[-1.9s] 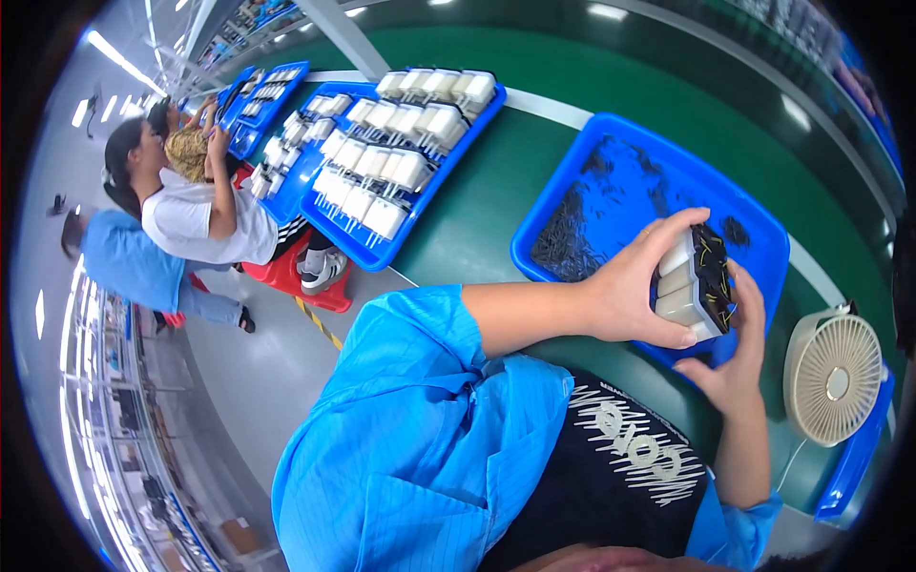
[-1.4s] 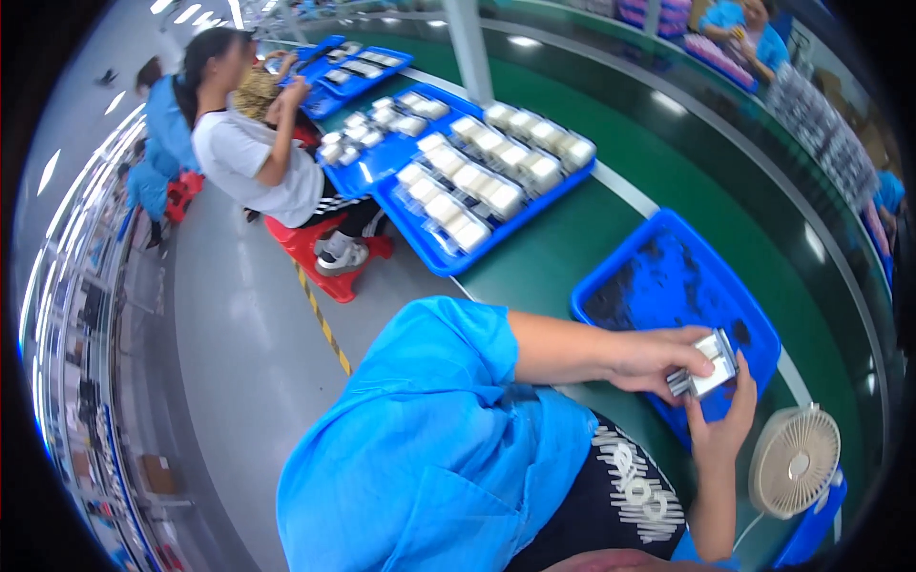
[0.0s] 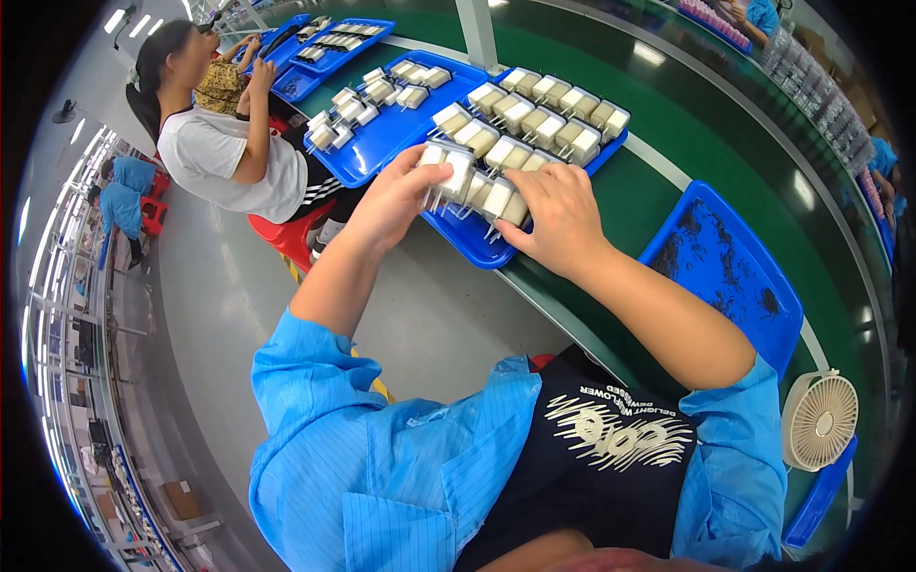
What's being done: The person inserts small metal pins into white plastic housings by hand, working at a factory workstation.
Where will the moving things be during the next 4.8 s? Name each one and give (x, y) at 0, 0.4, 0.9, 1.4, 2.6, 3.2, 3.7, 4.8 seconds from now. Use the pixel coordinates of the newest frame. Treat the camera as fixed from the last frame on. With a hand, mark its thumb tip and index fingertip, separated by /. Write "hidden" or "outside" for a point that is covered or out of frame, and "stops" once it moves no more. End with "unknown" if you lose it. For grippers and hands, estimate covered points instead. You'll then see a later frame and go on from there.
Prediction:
first bunch of white housings with black bases: (455, 174) (473, 176) (477, 173) (470, 176) (473, 183) stops
left hand: (448, 162)/(451, 148) (479, 171)/(461, 151) (483, 174)/(459, 143) (471, 178)/(453, 139) (415, 127)/(411, 126) (413, 134)/(406, 137) (348, 132)/(323, 121) (343, 149)/(319, 133)
right hand: (505, 226)/(508, 174) (496, 232)/(506, 188) (498, 237)/(497, 187) (489, 246)/(488, 196) (503, 241)/(495, 192) (533, 269)/(527, 219) (654, 295)/(659, 245) (723, 362)/(734, 330)

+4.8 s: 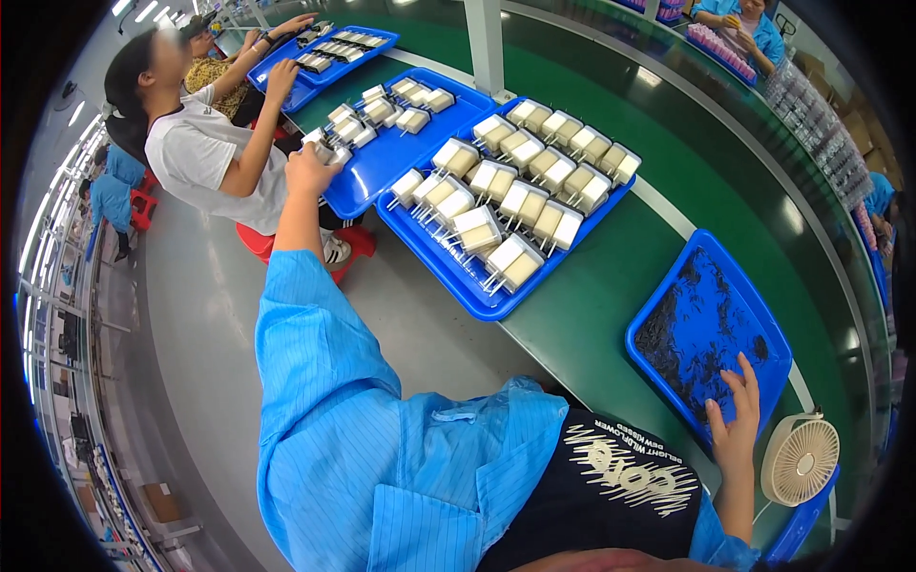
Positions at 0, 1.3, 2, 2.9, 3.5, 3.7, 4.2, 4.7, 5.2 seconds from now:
second bunch of white housings with black bases: hidden hidden hidden hidden (375, 123) (391, 121) (388, 135) (386, 150) (512, 135)
left hand: (336, 169)/(312, 149) (339, 124)/(332, 117) (343, 128)/(340, 127) (354, 122)/(362, 123) (381, 119)/(375, 117) (396, 126)/(386, 114) (390, 141)/(378, 108) (391, 162)/(393, 116) (521, 152)/(513, 107)
right hand: (712, 408)/(724, 378) (684, 407)/(699, 384) (677, 406)/(690, 383) (674, 400)/(686, 377) (671, 399)/(681, 379) unknown

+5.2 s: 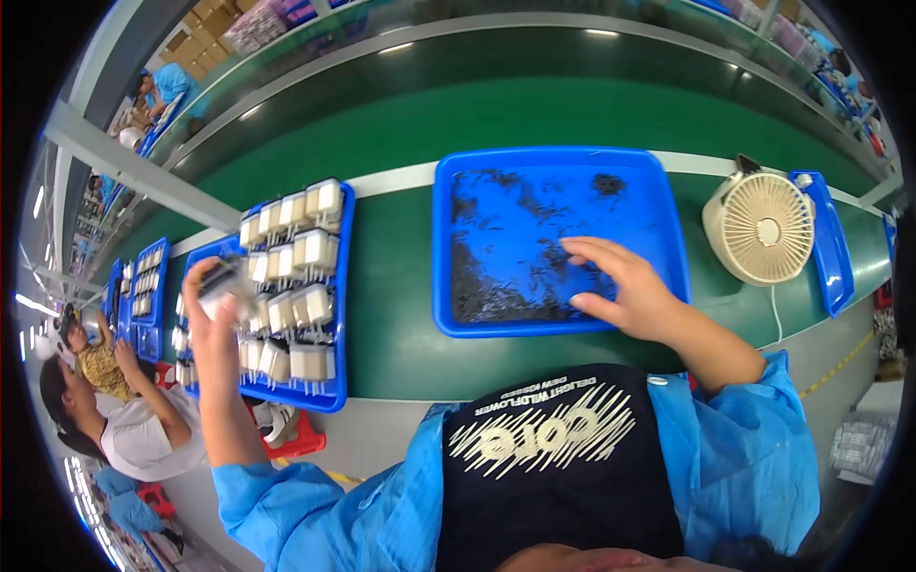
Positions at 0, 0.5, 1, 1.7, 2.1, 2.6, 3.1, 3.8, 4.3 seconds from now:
second bunch of white housings with black bases: (226, 289) (552, 241) (656, 222) (642, 253) (626, 253) (639, 244) (589, 211) (545, 206) (515, 223)
white housing with black base: hidden hidden hidden (220, 290) (201, 288) (227, 228) hidden hidden hidden
left hand: (233, 299)/(216, 264) (560, 270)/(534, 184) (237, 200)/(218, 179) (234, 279)/(217, 283) (219, 293)/(208, 281) (235, 229)/(234, 206) (553, 200)/(551, 158) (569, 214)/(517, 148) (527, 257)/(517, 173)
right hand: (576, 310)/(565, 251) (567, 275)/(555, 191) (647, 248)/(656, 176) (631, 277)/(645, 209) (617, 279)/(633, 207) (624, 267)/(648, 195) (598, 245)/(611, 150) (560, 227)/(555, 163) (533, 272)/(524, 211)

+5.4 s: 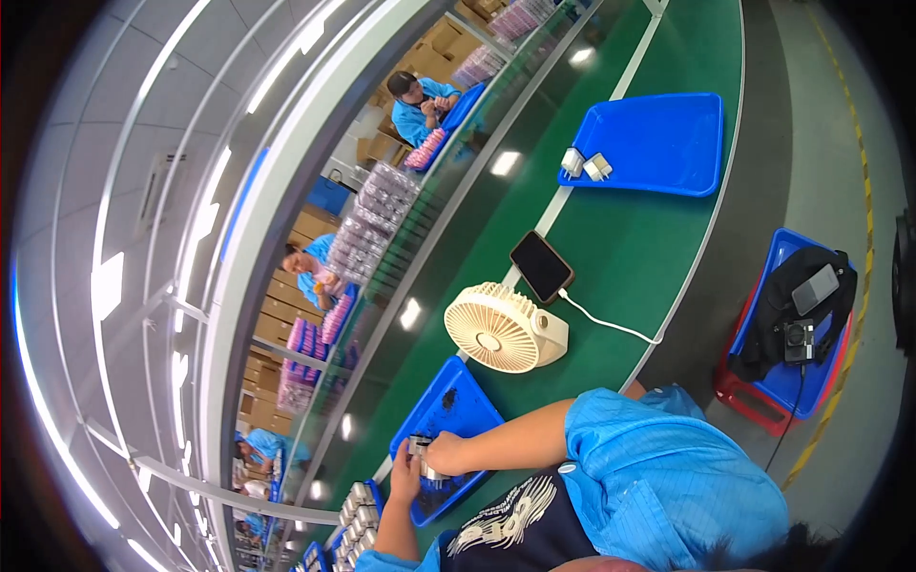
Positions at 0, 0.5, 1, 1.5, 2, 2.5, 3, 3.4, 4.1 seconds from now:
second bunch of white housings with black bases: (424, 458) (433, 458) (439, 465) (446, 461) (419, 449) (429, 463) (434, 461) (427, 467) (422, 464)
small metal pin: hidden hidden hidden hidden hidden hidden (423, 421) (423, 444) hidden
left hand: (416, 458)/(405, 440) (426, 453)/(414, 430) (433, 460)/(419, 437) (463, 478)/(429, 437) (423, 464)/(403, 427) (447, 474)/(410, 445) (465, 482)/(404, 446) (455, 495)/(403, 446) (405, 477)/(440, 446)
right hand: (438, 467)/(433, 459) (441, 464)/(434, 455) (461, 470)/(440, 451) (468, 454)/(459, 440) (489, 471)/(486, 466) (469, 455)/(471, 453) (432, 420)/(422, 417) (427, 440)/(417, 437) (440, 494)/(434, 496)

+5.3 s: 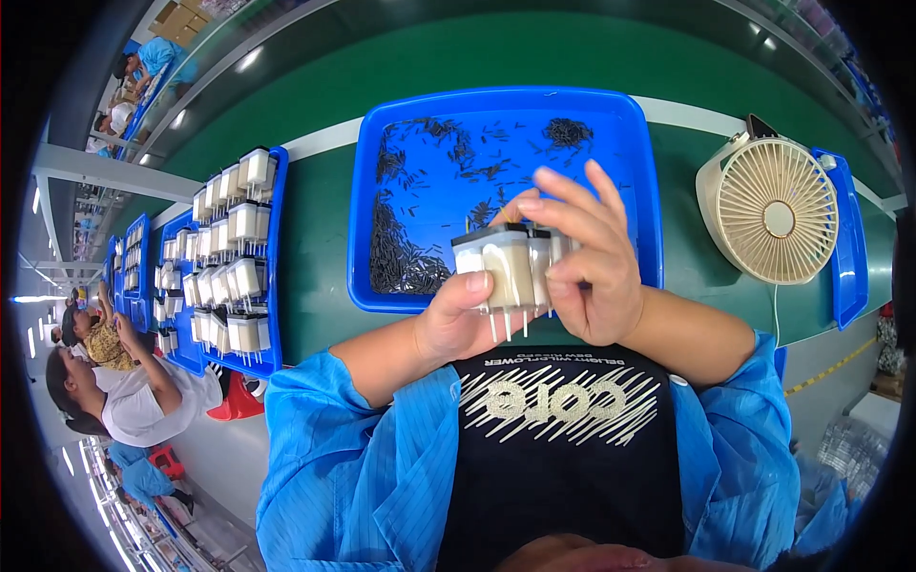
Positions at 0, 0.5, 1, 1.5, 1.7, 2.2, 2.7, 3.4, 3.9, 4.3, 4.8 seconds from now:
second bunch of white housings with black bases: (508, 266) (508, 266) (531, 290) (537, 295) (538, 297) (542, 298) (546, 298) (549, 299) (549, 302) (544, 292) (560, 275)
left hand: (479, 278)/(539, 207) (505, 276)/(528, 193) (548, 358)/(500, 199) (551, 344)/(507, 194) (556, 346)/(514, 201) (555, 357)/(527, 212) (553, 352)/(532, 214) (543, 356)/(537, 218) (552, 363)/(538, 223) (550, 348)/(537, 215) (558, 334)/(550, 202)
right hand: (540, 278)/(555, 266) (539, 294)/(557, 290) (597, 225)/(603, 207) (598, 228)/(598, 208) (598, 234)/(599, 213) (600, 234)/(605, 214) (601, 238)/(606, 219) (600, 236)/(604, 221) (602, 239)/(607, 222) (591, 224)/(599, 208) (605, 209)/(611, 203)

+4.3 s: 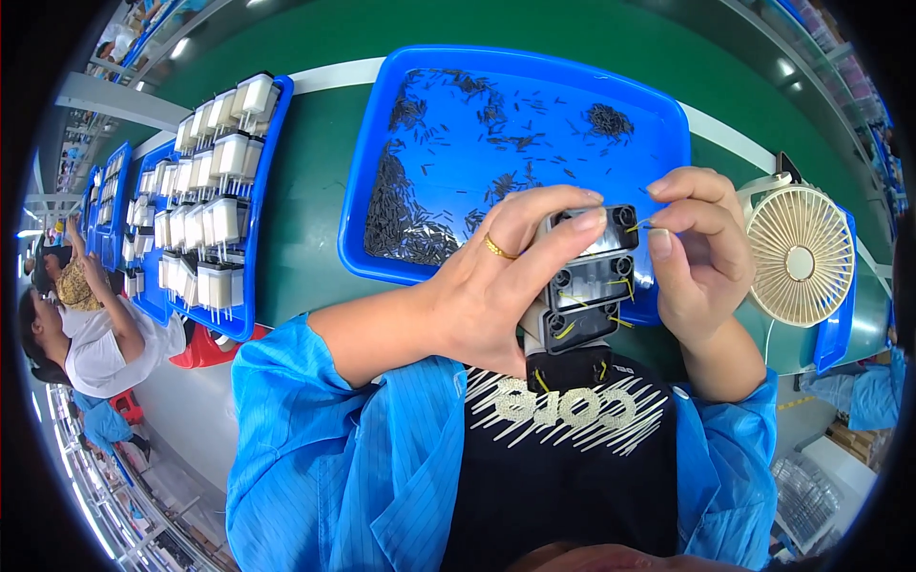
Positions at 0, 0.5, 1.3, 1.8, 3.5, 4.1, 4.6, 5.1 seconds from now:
second bunch of white housings with black bases: (581, 296) (594, 278) (578, 283) (581, 293) (576, 298) (555, 251) (575, 258) (580, 273)
small metal pin: (643, 225) (639, 218) (633, 207) (628, 237) hidden hidden hidden hidden
small metal pin: hidden hidden hidden hidden hidden hidden (620, 210) (611, 231)
left hand: (566, 351)/(605, 215) (570, 335)/(613, 202) (572, 341)/(595, 199) (577, 339)/(604, 210) (572, 333)/(613, 241) (554, 322)/(534, 133) (571, 309)/(559, 142) (579, 312)/(581, 165)
right hand: (642, 233)/(656, 220) (649, 217)/(657, 213) (628, 235)/(642, 214) (624, 238)/(642, 227) (618, 247)/(632, 212) (597, 215)/(601, 205) (641, 222)/(635, 205) (621, 233)/(632, 203)

